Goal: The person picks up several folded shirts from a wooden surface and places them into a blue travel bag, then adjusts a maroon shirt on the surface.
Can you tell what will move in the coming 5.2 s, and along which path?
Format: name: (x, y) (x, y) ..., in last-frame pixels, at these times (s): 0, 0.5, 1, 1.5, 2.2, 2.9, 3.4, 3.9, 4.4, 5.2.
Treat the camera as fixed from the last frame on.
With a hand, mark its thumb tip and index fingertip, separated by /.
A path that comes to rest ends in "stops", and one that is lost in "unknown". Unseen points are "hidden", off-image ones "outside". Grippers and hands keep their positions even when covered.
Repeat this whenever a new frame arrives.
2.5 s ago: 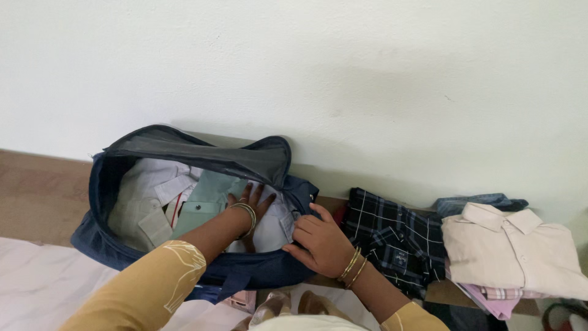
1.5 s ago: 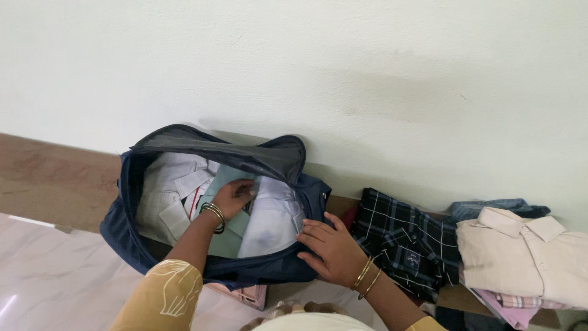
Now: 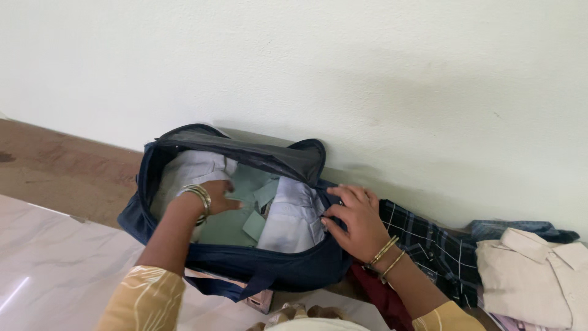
black and blue plaid shirt: (430, 254) (430, 254) (430, 254) (430, 254) (415, 245) (437, 243) (459, 250) (453, 247) (440, 248) (456, 249)
left hand: (241, 207)/(229, 191) (177, 212)/(186, 171) (176, 207)/(190, 156) (272, 224)/(282, 177) (351, 220)/(349, 200) (376, 282)/(373, 261) (387, 272)/(379, 248) (374, 261)/(368, 244) (376, 239)/(363, 227) (402, 207)/(399, 206)
right hand: (326, 223)/(329, 218) (313, 233)/(306, 172) (318, 224)/(310, 161) (351, 209)/(347, 184) (424, 281)/(428, 263) (420, 291)/(418, 283) (466, 246)/(465, 244) (446, 274)/(446, 271) (460, 277)/(462, 274) (490, 237)/(488, 239)

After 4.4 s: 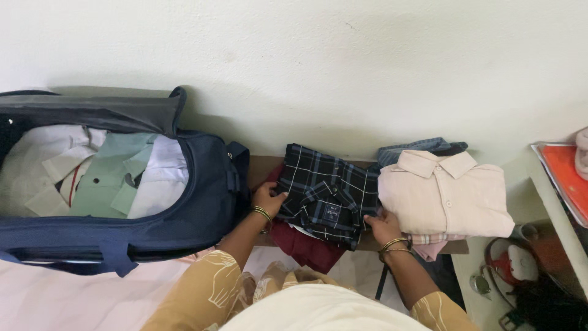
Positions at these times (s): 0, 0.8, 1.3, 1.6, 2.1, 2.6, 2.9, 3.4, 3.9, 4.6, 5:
black and blue plaid shirt: (327, 194) (331, 193) (331, 193) (326, 191) (327, 192) (311, 211) (308, 206) (309, 202) (302, 190) (342, 205) (341, 205)
left hand: (287, 194)/(275, 184) (301, 157)/(300, 157) (284, 192)/(282, 190) (283, 192)/(275, 185) (284, 181)/(284, 180) (263, 189)/(271, 195) (281, 207)/(276, 215) (296, 188)/(302, 191) (291, 222)/(292, 226) (267, 189)/(262, 186) (281, 214)/(274, 201)
right hand: (364, 214)/(369, 210) (384, 172)/(384, 173) (360, 223)/(362, 218) (358, 215)/(358, 217) (361, 206)/(359, 202) (334, 241)/(344, 241) (332, 224)/(355, 199) (312, 214)/(316, 184) (343, 165)/(344, 163) (410, 195)/(419, 185) (407, 197)/(412, 187)

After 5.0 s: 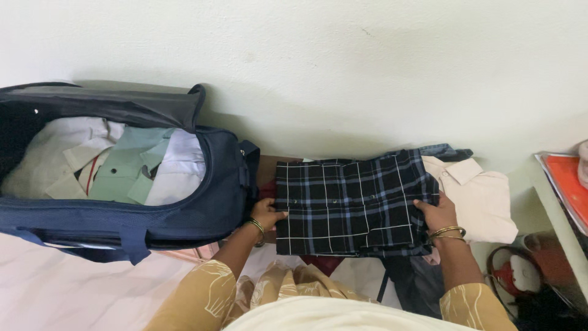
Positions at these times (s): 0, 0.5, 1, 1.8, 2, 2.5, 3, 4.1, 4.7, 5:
black and blue plaid shirt: (353, 205) (314, 200) (312, 204) (316, 206) (322, 206) (321, 207) (322, 206) (322, 210) (321, 207) (317, 207)
left hand: (287, 215)/(279, 203) (279, 208)/(280, 202) (281, 206)/(273, 199) (287, 221)/(281, 205) (294, 223)/(284, 206) (293, 226)/(282, 211) (293, 225)/(282, 211) (291, 227)/(280, 210) (292, 211)/(284, 201) (284, 201)/(281, 201)
right hand: (415, 202)/(419, 191) (315, 199)/(322, 175) (349, 201)/(355, 186) (351, 200)/(355, 203) (354, 200)/(366, 192) (317, 191)/(334, 161) (341, 168)/(341, 161) (365, 175)/(381, 164) (353, 195)/(358, 204) (349, 196)/(352, 209)

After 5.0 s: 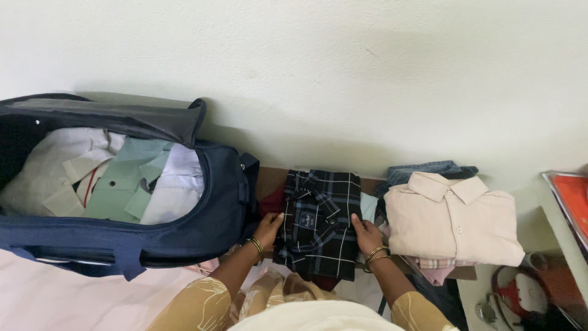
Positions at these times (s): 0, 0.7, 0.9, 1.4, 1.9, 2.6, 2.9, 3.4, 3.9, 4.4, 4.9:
black and blue plaid shirt: (319, 223) (323, 228) (324, 229) (323, 229) (328, 228) (311, 169) (251, 140) (55, 123) (48, 167) (65, 149) (87, 140)
left hand: (286, 216)/(283, 215) (299, 207)/(283, 207) (296, 203)/(284, 208) (301, 224)/(288, 213) (306, 231)/(296, 208) (263, 226)/(267, 195) (173, 208)/(189, 171) outside (13, 174)/(24, 147) outside outside
right hand: (352, 215)/(355, 227) (353, 222)/(355, 224) (352, 222)/(356, 224) (353, 222)/(357, 225) (357, 222)/(358, 223) (350, 178)/(357, 154) (308, 153)/(317, 124) (131, 136)/(121, 98) (74, 159)/(64, 124) (150, 169)/(209, 122) (135, 157)/(137, 150)

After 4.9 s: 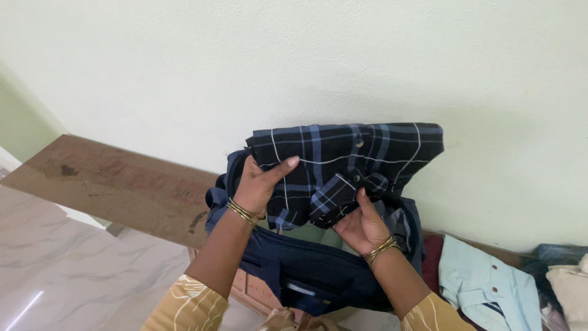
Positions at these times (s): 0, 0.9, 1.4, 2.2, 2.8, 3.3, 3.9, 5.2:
black and blue plaid shirt: (340, 170) (368, 159) (329, 163) (314, 215) (315, 224) (321, 213) (322, 220) (316, 222)
left hand: (296, 163)/(295, 156) (318, 204)/(324, 172) (302, 184)/(300, 169) (293, 212)/(281, 210) (295, 230)/(281, 220) (293, 212)/(277, 208) (306, 205)/(289, 199) (302, 218)/(288, 196)
right hand: (363, 189)/(339, 183) (395, 169)/(396, 162) (367, 205)/(375, 163) (342, 230)/(347, 213) (336, 243)/(338, 233) (344, 208)/(342, 210) (351, 211)/(348, 212) (334, 231)/(357, 203)

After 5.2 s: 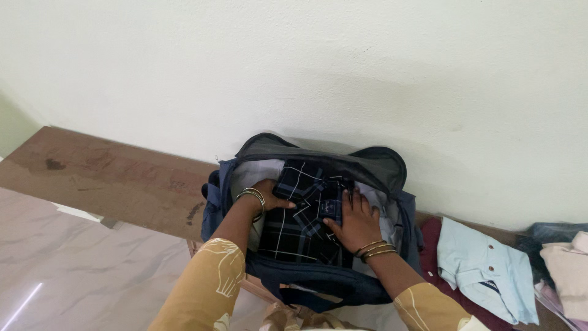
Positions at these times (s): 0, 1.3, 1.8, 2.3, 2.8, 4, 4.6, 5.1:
left hand: (293, 209)/(277, 186) (303, 205)/(293, 168) (284, 229)/(290, 171) (288, 229)/(293, 170) (313, 238)/(313, 221) (329, 225)/(313, 181) (327, 212)/(313, 178) (325, 239)/(315, 181)
right hand: (326, 220)/(348, 190) (311, 209)/(337, 178) (311, 209)/(338, 178) (341, 222)/(335, 210) (332, 230)/(338, 236) (339, 238)/(347, 236) (337, 239)/(346, 231) (334, 224)/(345, 195)

